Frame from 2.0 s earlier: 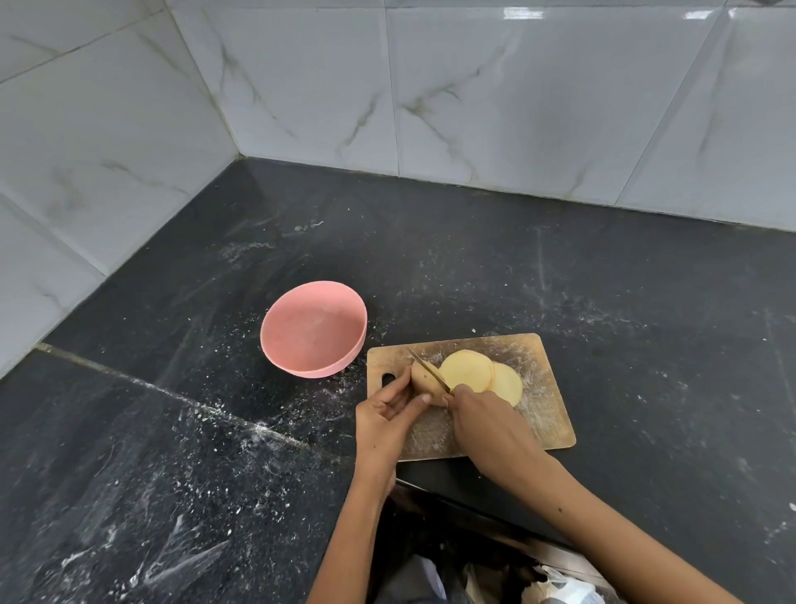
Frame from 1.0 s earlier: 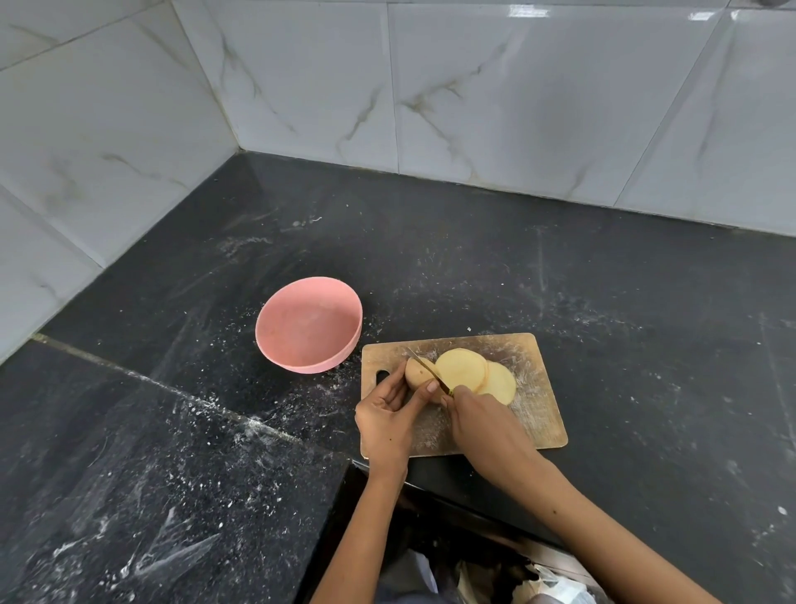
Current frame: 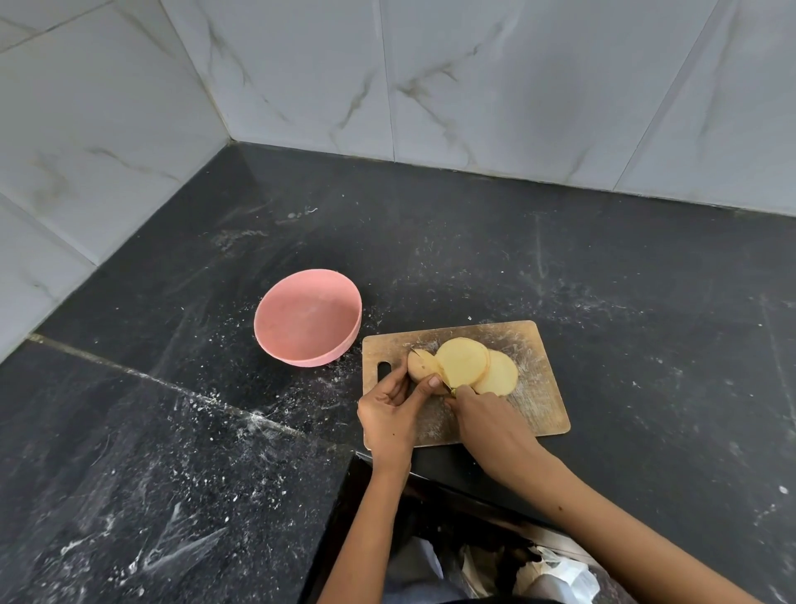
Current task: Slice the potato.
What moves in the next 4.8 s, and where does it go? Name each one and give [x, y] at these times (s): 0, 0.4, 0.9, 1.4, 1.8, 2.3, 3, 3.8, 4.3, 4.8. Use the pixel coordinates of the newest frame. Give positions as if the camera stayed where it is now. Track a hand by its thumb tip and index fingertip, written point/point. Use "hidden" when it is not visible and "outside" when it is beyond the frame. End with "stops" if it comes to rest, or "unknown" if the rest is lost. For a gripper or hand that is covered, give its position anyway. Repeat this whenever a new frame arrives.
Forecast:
yellow-handled knife: [440, 380] [439, 381] [435, 385] [441, 396] [439, 398] [442, 404] [439, 404] [476, 425] [445, 396] [455, 420]
unpeeled potato chunk: [423, 367] [426, 370] [419, 366] [417, 366] [415, 368] [413, 369] [409, 372] [409, 376] stops
round potato slice: hidden hidden hidden hidden hidden hidden [430, 377] [430, 377] [444, 370] [446, 373]
left hand: [435, 383]/[411, 354] [439, 388]/[417, 359] [431, 371]/[405, 353] [427, 371]/[403, 356] [422, 374]/[402, 357] [422, 374]/[401, 359] [418, 379]/[400, 360] stops
right hand: [449, 393]/[457, 404] [452, 393]/[456, 402] [440, 392]/[444, 399] [448, 410]/[454, 421] [443, 409]/[448, 415] [460, 422]/[456, 419] [446, 421]/[451, 427] [479, 437]/[502, 472] [451, 410]/[455, 422] [479, 448]/[479, 449]

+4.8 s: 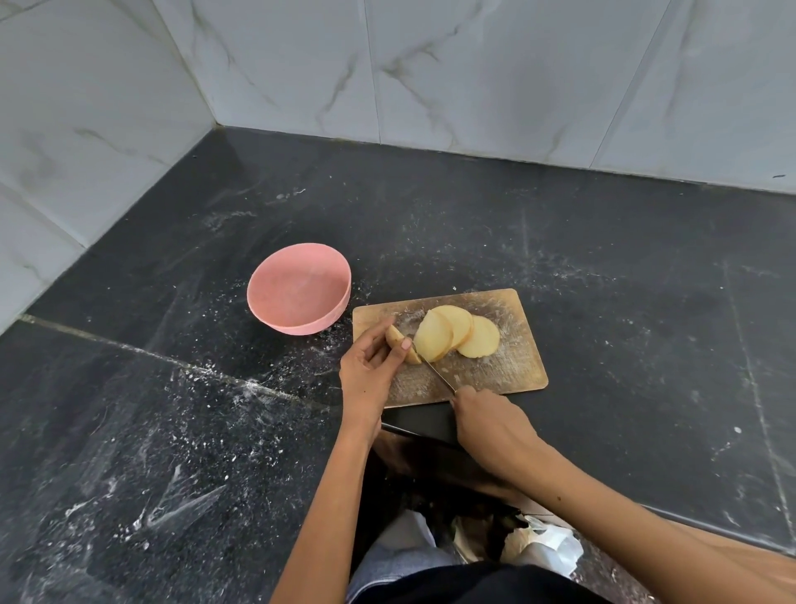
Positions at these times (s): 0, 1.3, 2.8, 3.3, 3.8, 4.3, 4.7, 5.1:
yellow-handled knife: [442, 379] [424, 339] [413, 340] [424, 340] [420, 334] [416, 338] [416, 348] [417, 349]
round potato slice: [433, 336] [448, 342] stops
left hand: [409, 344]/[394, 318] [434, 361]/[398, 319] [419, 360]/[394, 328] [428, 364]/[403, 329] [426, 360]/[401, 327] [424, 364]/[396, 331] [419, 369]/[393, 336] [418, 368]/[393, 337]
right hand: [465, 402]/[464, 404] [431, 353]/[446, 376] [435, 356]/[430, 354] [446, 356]/[441, 359] [439, 349]/[436, 354] [421, 349]/[432, 362] [422, 361]/[435, 371] [427, 362]/[437, 372]

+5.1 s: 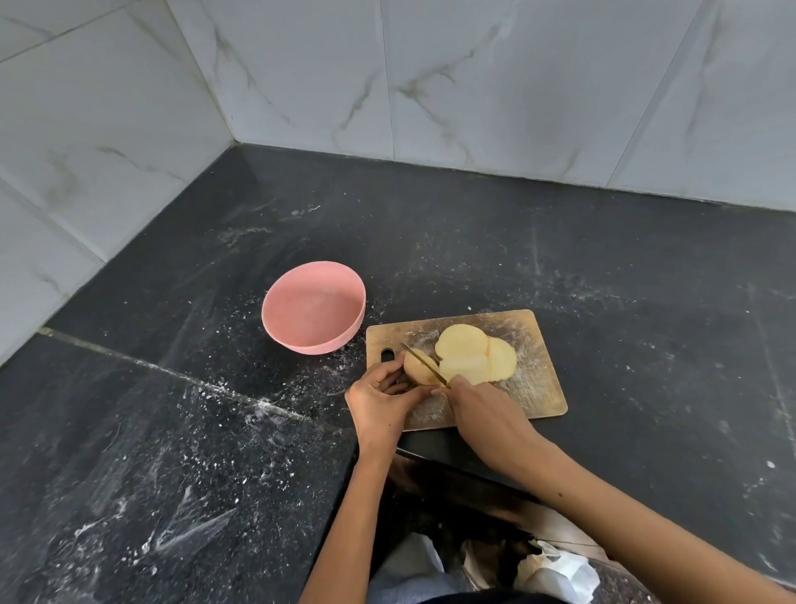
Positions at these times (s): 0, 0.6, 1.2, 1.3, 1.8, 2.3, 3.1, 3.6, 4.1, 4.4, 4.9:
yellow-handled knife: [433, 371] [427, 369] [428, 368] [425, 366] [428, 375] [427, 372] [434, 386] [436, 392] [439, 393] [445, 399] [452, 404]
left hand: [433, 390]/[408, 358] [429, 393]/[407, 361] [426, 392]/[404, 361] [425, 393]/[402, 360] [423, 393]/[403, 361] [439, 361]/[430, 355] [434, 369]/[414, 355] [429, 374]/[410, 359] [427, 376]/[412, 357] [427, 376]/[411, 356] [436, 372]/[419, 344]
right hand: [443, 385]/[453, 396] [437, 385]/[445, 392] [445, 386]/[450, 398] [440, 383]/[442, 393] [454, 391]/[450, 397] [452, 394]/[445, 392] [442, 399]/[443, 400] [450, 408]/[446, 407] [454, 411]/[452, 413] [463, 419]/[462, 425] [457, 421]/[463, 436]

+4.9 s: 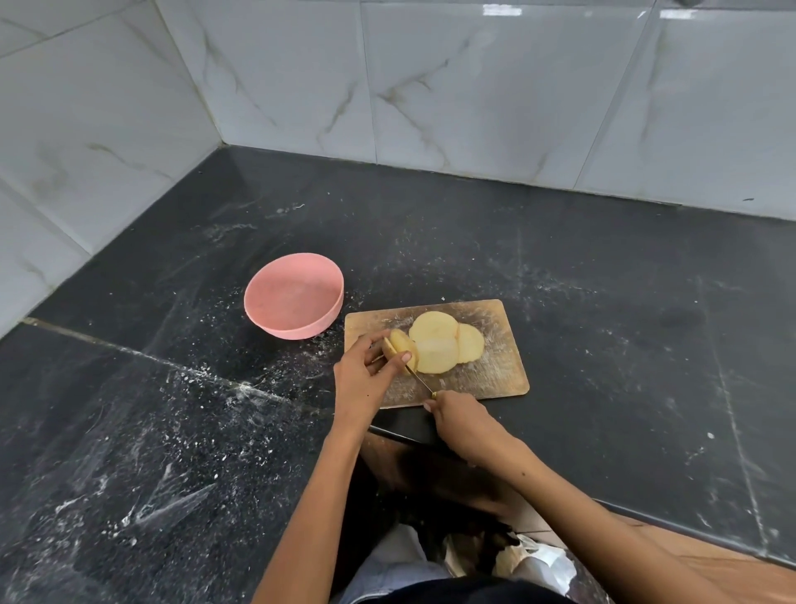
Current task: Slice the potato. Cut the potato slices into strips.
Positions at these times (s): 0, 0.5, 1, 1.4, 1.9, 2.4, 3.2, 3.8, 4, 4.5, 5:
yellow-handled knife: [423, 385] [447, 401] [427, 313] [458, 306] [467, 303] [469, 321] [415, 331] [400, 345] [416, 339] [430, 348] [436, 348]
unpeeled potato chunk: [394, 350] [394, 356] [398, 357] [396, 354] [387, 356] [417, 345] [392, 351] [395, 351] [396, 354] [399, 361] [409, 360]
round potato slice: [434, 328] [434, 328] [434, 328] [434, 328] [434, 328] [442, 316] [456, 313] stops
round potato slice: [435, 355] [435, 355] [435, 355] [435, 355] [435, 355] [457, 350] [475, 361] stops
notched potato slice: [404, 346] [404, 351] [408, 350] [429, 343] [441, 338] [446, 331] [461, 325] stops
left hand: [407, 354]/[393, 328] [406, 361]/[394, 337] [417, 385]/[399, 340] [415, 378]/[391, 336] [405, 379]/[386, 337] [433, 369]/[417, 331] [415, 370]/[389, 327] [415, 365]/[387, 339] [414, 374]/[387, 332] [401, 378]/[398, 346] [410, 378]/[416, 340]
right hand: [427, 399]/[434, 415] [458, 411]/[476, 437] [408, 344]/[426, 346] [444, 335]/[452, 347] [456, 326]/[461, 332] [442, 362]/[467, 320] [416, 349]/[421, 354] [408, 359]/[414, 366] [424, 356]/[430, 366] [438, 363]/[444, 378] [443, 364]/[447, 376]

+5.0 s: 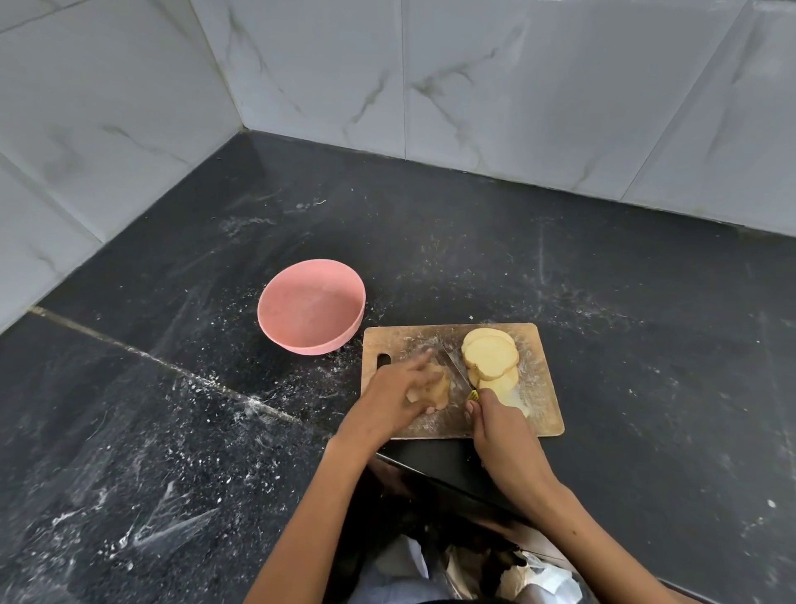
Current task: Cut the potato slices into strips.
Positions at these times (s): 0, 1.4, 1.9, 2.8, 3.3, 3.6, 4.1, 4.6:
yellow-handled knife: [463, 379] [444, 389] [460, 414] [447, 393] [441, 388] [435, 385] [474, 437] [456, 407]
left hand: [431, 406]/[440, 365] [431, 411]/[425, 388] [434, 404]/[423, 380] [430, 413]/[424, 388] stops
right hand: [469, 398]/[473, 412] [450, 400]/[460, 414] [471, 429]/[482, 444] [450, 399]/[460, 426] [447, 395]/[454, 415] [455, 402]/[450, 398] [485, 456]/[499, 476] [466, 419]/[480, 448]

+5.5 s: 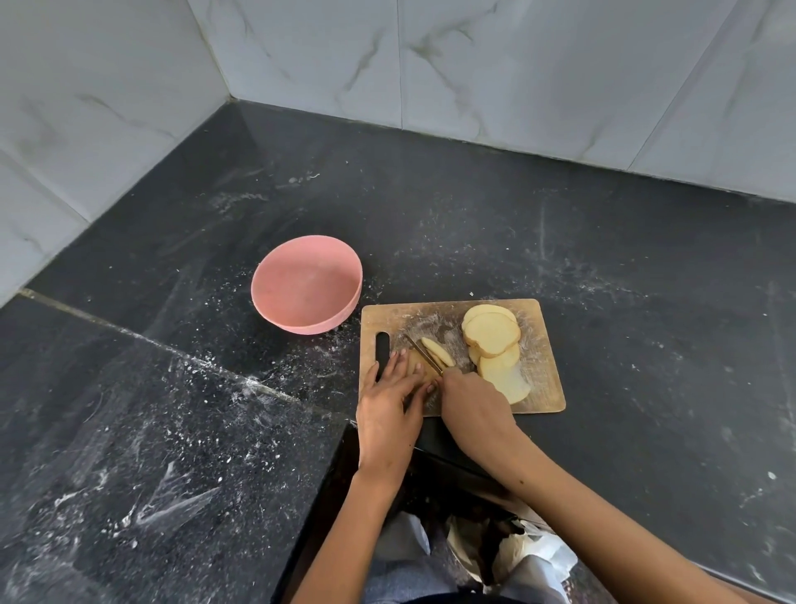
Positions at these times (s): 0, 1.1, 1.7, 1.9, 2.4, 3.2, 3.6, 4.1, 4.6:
yellow-handled knife: [432, 362] [467, 387] [437, 371] [434, 368] [454, 397] [455, 386] [437, 375] [436, 374] [428, 367]
right hand: [448, 374]/[450, 374] [478, 400]/[495, 427] [444, 380]/[454, 392] [449, 380]/[452, 381] [464, 413]/[475, 423] [462, 399]/[477, 430] [445, 385]/[456, 403] [445, 380]/[455, 390] [446, 381]/[448, 380]

